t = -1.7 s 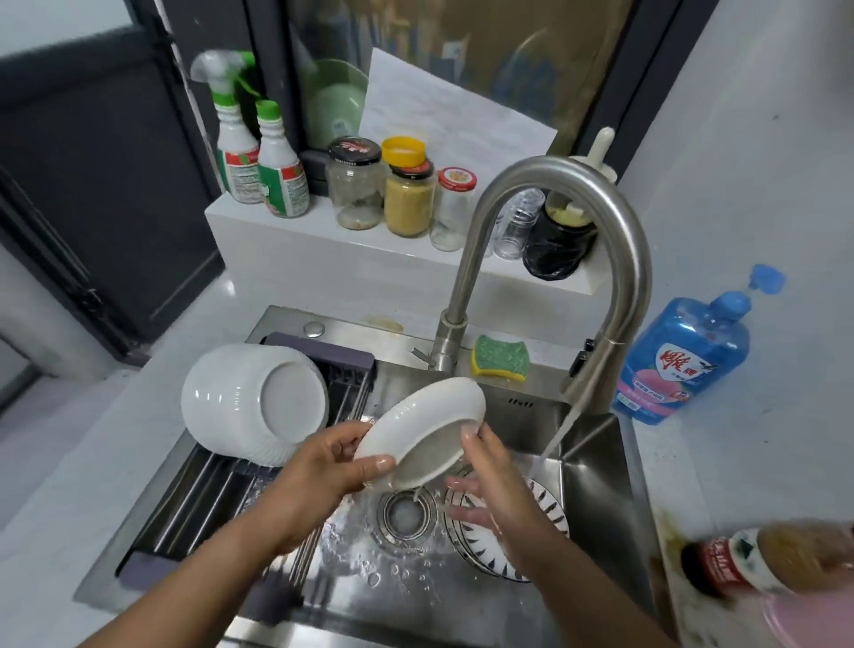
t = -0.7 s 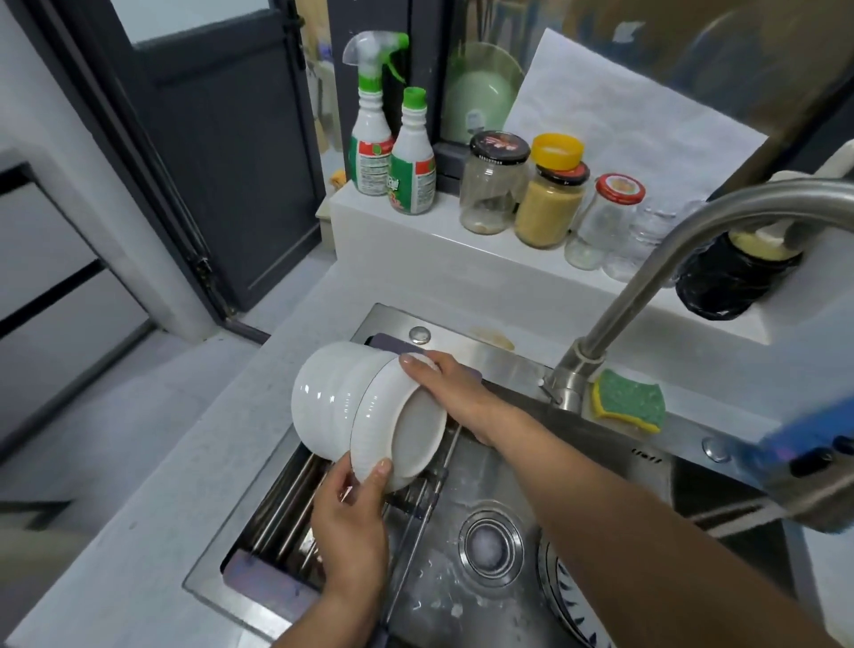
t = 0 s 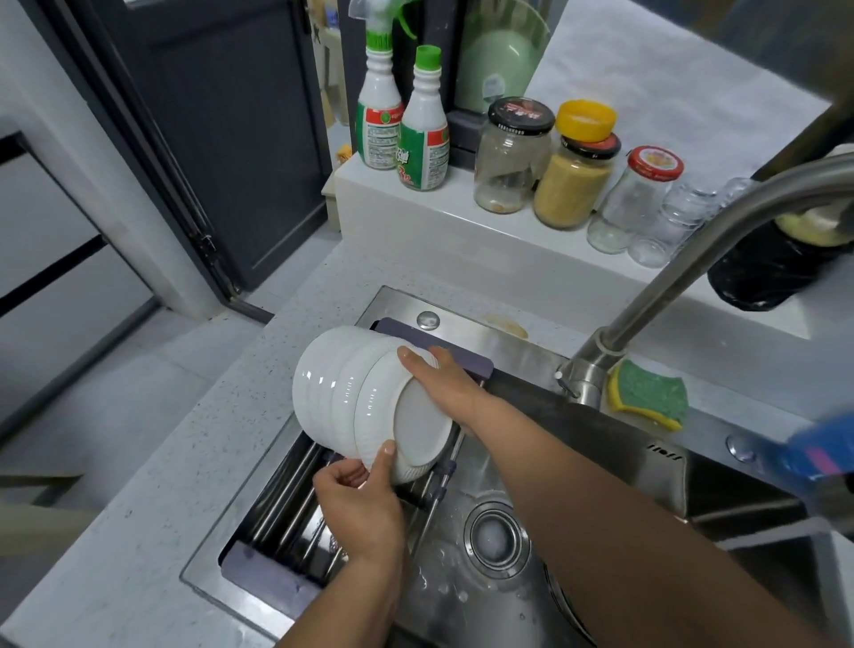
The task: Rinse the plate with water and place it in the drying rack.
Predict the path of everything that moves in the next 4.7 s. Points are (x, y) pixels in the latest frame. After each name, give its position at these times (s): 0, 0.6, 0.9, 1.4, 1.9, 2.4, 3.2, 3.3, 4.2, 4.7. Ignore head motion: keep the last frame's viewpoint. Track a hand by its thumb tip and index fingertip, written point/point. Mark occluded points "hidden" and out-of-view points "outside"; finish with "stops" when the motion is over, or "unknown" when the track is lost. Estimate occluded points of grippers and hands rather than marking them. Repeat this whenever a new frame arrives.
white plate with blue petal pattern: (608, 585) (608, 585) (608, 585) (605, 583) (598, 573) (618, 541) (604, 513) (605, 506) (603, 518) (619, 526)
left hand: (388, 437)/(360, 459) (492, 425)/(474, 413) (565, 524)/(567, 512) (597, 629)/(590, 629) (580, 599)/(585, 574) (597, 543)/(609, 535) (626, 560)/(612, 531) (635, 570)/(622, 536) (620, 529)/(611, 504) (602, 486)/(627, 518)
right hand: (401, 344)/(428, 345) (530, 398)/(516, 420) (603, 500)/(595, 515) (661, 586)/(661, 585) (658, 569)/(660, 580) (737, 553)/(757, 542) (722, 527)/(706, 547) (713, 537)/(694, 546) (727, 552)/(722, 533) (634, 586)/(601, 529)

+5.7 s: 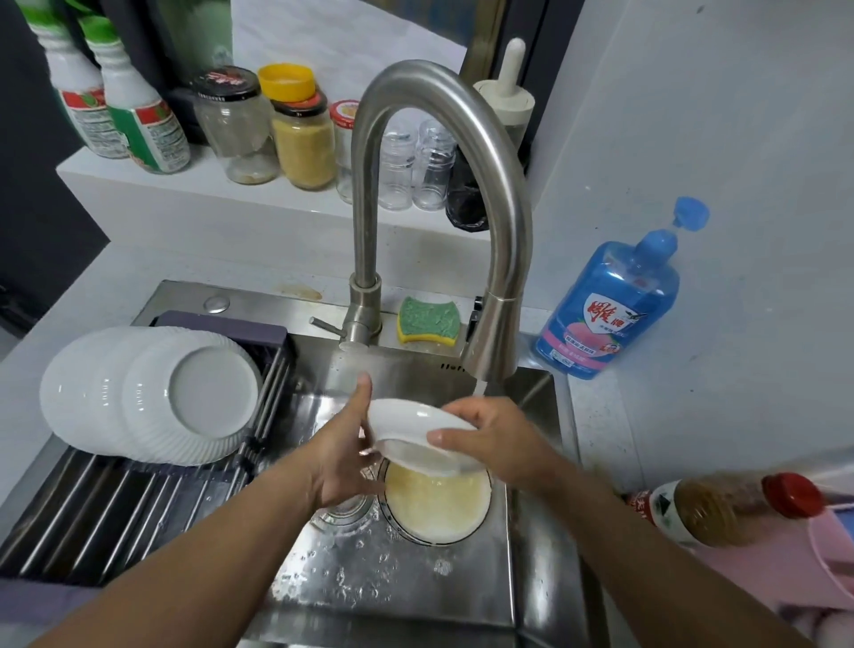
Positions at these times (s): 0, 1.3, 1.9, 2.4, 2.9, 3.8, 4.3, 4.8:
white plate with blue petal pattern: (424, 437) (422, 435) (426, 447) (418, 437) (420, 393) (443, 426) (438, 443) (428, 441)
left hand: (369, 375)/(404, 417) (405, 429)/(381, 405) (425, 465)/(421, 420) (399, 393)/(411, 390) (397, 399)/(400, 377) (456, 380)/(445, 341) (371, 393)/(403, 425) (356, 392)/(391, 430)
right hand: (432, 437)/(430, 424) (472, 385)/(470, 403) (431, 351)/(432, 376) (471, 377)/(460, 393) (490, 380)/(464, 389) (460, 378)/(457, 388) (469, 381)/(466, 405) (428, 443)/(437, 426)

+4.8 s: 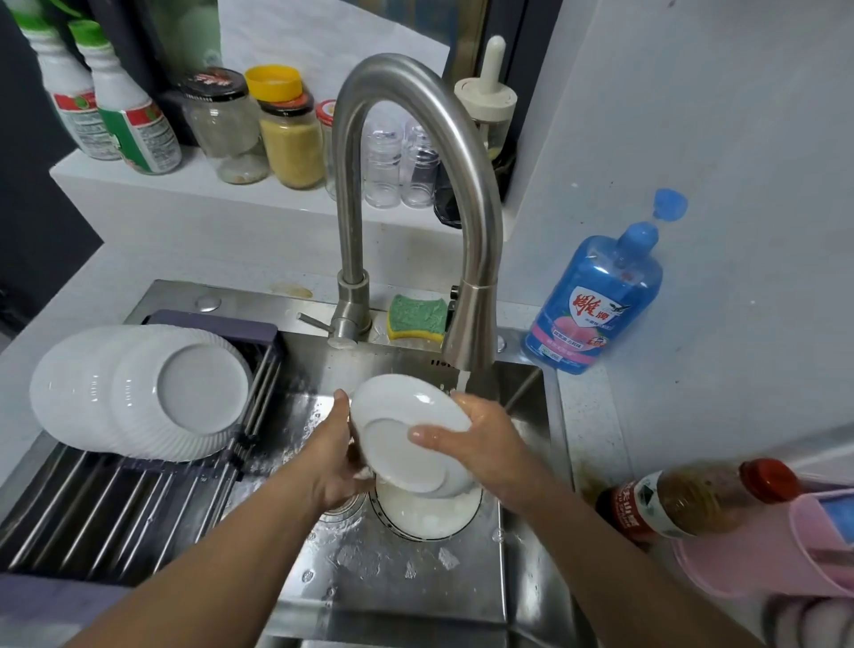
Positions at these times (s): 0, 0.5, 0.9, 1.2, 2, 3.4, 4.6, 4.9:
white plate with blue petal pattern: (414, 434) (389, 456) (397, 434) (404, 423) (402, 430) (309, 415) (179, 394) (187, 394)
left hand: (344, 387)/(379, 424) (353, 446)/(364, 439) (355, 417)/(359, 418) (385, 432)/(381, 421) (401, 481)/(390, 437) (255, 453)/(255, 432) (177, 442)/(143, 458) (185, 436)/(143, 462)
right hand: (411, 434)/(422, 418) (403, 528)/(401, 492) (452, 425)/(459, 408) (464, 424)/(452, 428) (441, 442)/(431, 446) (353, 433)/(346, 419) (193, 358)/(199, 336) (207, 362)/(208, 334)

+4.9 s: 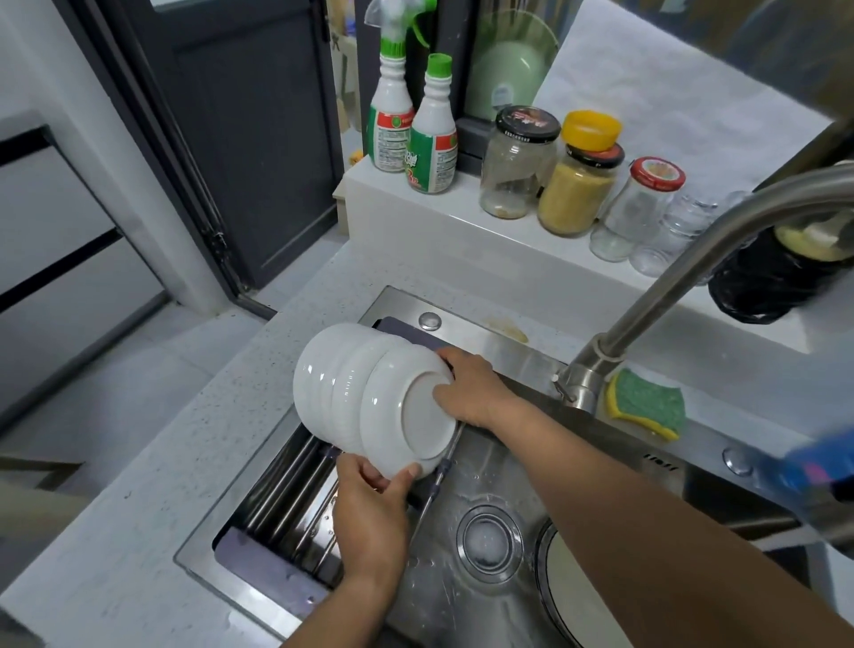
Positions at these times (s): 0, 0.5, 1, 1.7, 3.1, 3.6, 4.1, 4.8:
white plate with dark rim: (596, 588) (596, 588) (596, 588) (604, 590) (622, 547) (621, 561) (636, 547) (637, 561)
left hand: (414, 463)/(379, 479) (444, 457)/(413, 473) (545, 489)/(532, 488) (556, 576)/(565, 564) (567, 579)/(576, 521) (595, 576)/(591, 547) (609, 547)/(598, 521) (598, 569)/(603, 529)
right hand: (439, 390)/(433, 357) (490, 402)/(480, 392) (593, 443)/(589, 478) (650, 591)/(656, 597) (701, 566)/(689, 552) (690, 581)/(676, 581) (711, 554)/(694, 558) (713, 555)/(697, 556)

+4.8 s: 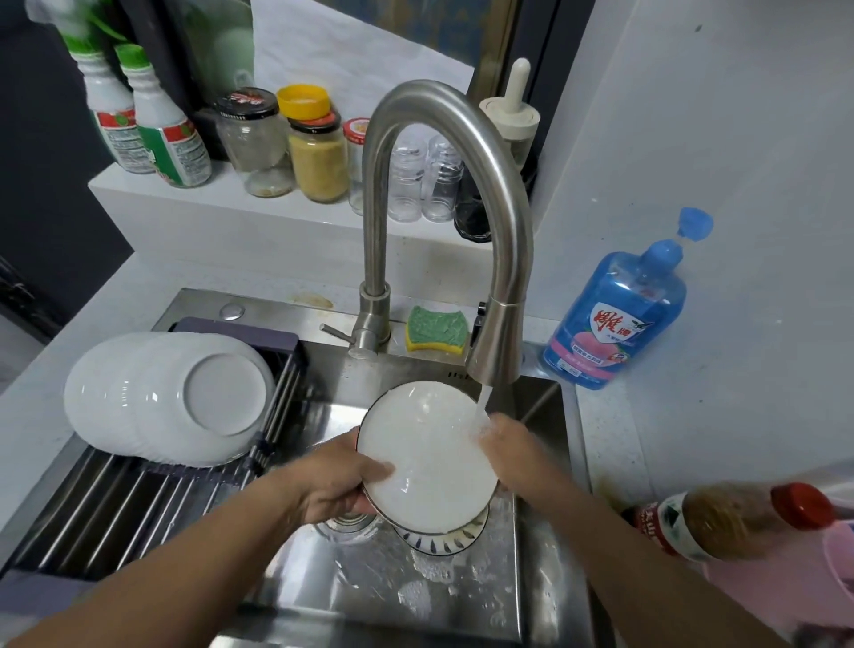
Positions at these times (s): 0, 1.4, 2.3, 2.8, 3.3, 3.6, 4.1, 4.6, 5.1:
white plate with dark rim: (428, 457) (444, 469) (442, 428) (434, 430) (452, 442) (458, 447) (460, 445) (461, 446) (434, 412)
left hand: (391, 474)/(398, 442) (439, 471)/(445, 458) (432, 401)/(442, 400) (408, 416)/(421, 412) (428, 385)/(405, 366) (434, 352)/(449, 383) (423, 413)/(432, 401) (453, 458)/(453, 428) (431, 433)/(418, 409)
right hand: (481, 430)/(475, 437) (410, 401)/(406, 411) unknown

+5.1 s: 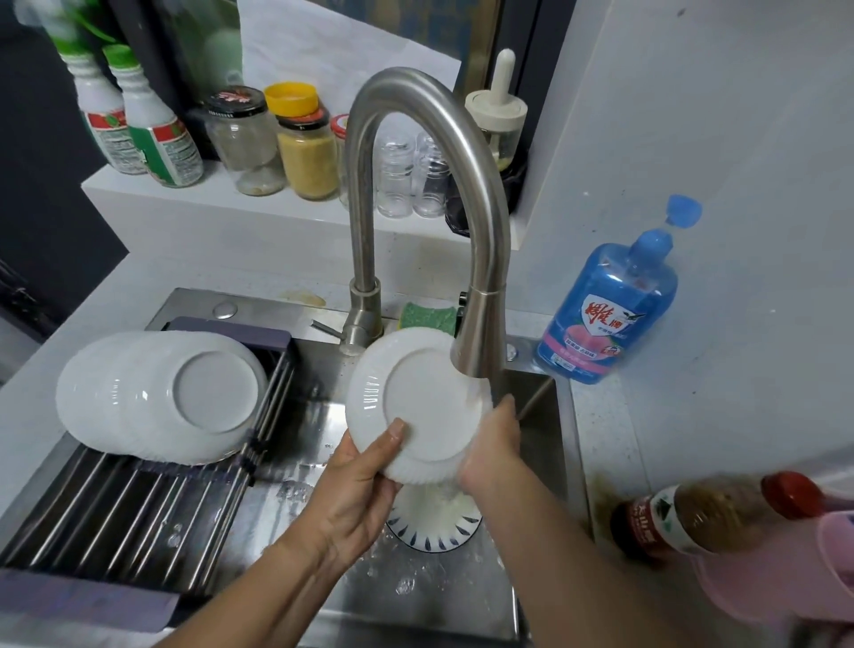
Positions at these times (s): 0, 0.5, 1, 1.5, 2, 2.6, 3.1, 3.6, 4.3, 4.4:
white plate with dark rim: (419, 405) (420, 415) (438, 417) (429, 452) (420, 446) (428, 432) (419, 457) (417, 427) (413, 452) (421, 454)
left hand: (415, 426)/(406, 403) (394, 424)/(384, 410) (394, 444)/(426, 413) (402, 437)/(394, 437) (474, 460)/(480, 423) (395, 458)/(390, 434) (382, 458)/(386, 434) (381, 464)/(386, 412) (356, 398)/(382, 411) (365, 406)/(395, 420)
right hand: (504, 392)/(468, 406) (454, 385)/(453, 389) (468, 387)/(461, 408) (476, 412)/(496, 415) (482, 425)/(474, 438) (487, 447)/(477, 445) (468, 425)/(462, 427) (479, 413)/(480, 412) (451, 478)/(445, 459) (435, 454)/(434, 445)

